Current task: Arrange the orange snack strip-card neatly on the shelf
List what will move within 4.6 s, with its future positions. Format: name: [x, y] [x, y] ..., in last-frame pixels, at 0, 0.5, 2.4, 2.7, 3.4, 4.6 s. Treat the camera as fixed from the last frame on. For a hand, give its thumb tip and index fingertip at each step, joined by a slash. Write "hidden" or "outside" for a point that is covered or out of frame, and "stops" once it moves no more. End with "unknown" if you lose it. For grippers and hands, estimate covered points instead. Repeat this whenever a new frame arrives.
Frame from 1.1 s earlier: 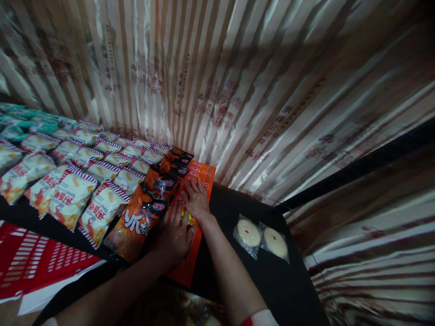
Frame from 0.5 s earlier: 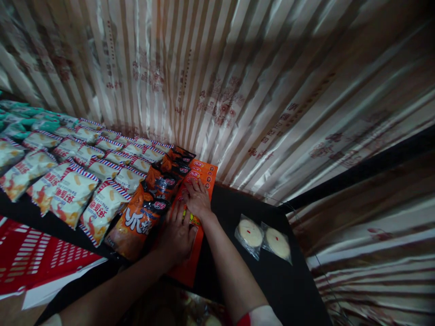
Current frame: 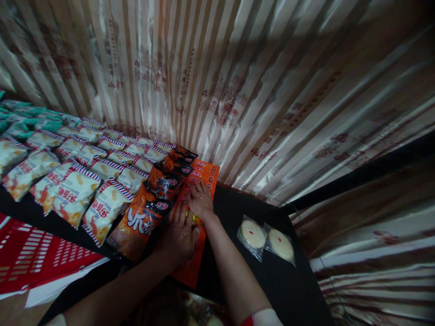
round white cake in clear wrapper: [252, 235] [252, 235] [262, 242] [255, 239] [248, 290] outside
right hand: [186, 191]/[187, 183] [186, 191]/[187, 182] [253, 233]/[242, 220] [250, 247]/[246, 233] outside/[236, 289] outside/[249, 325]

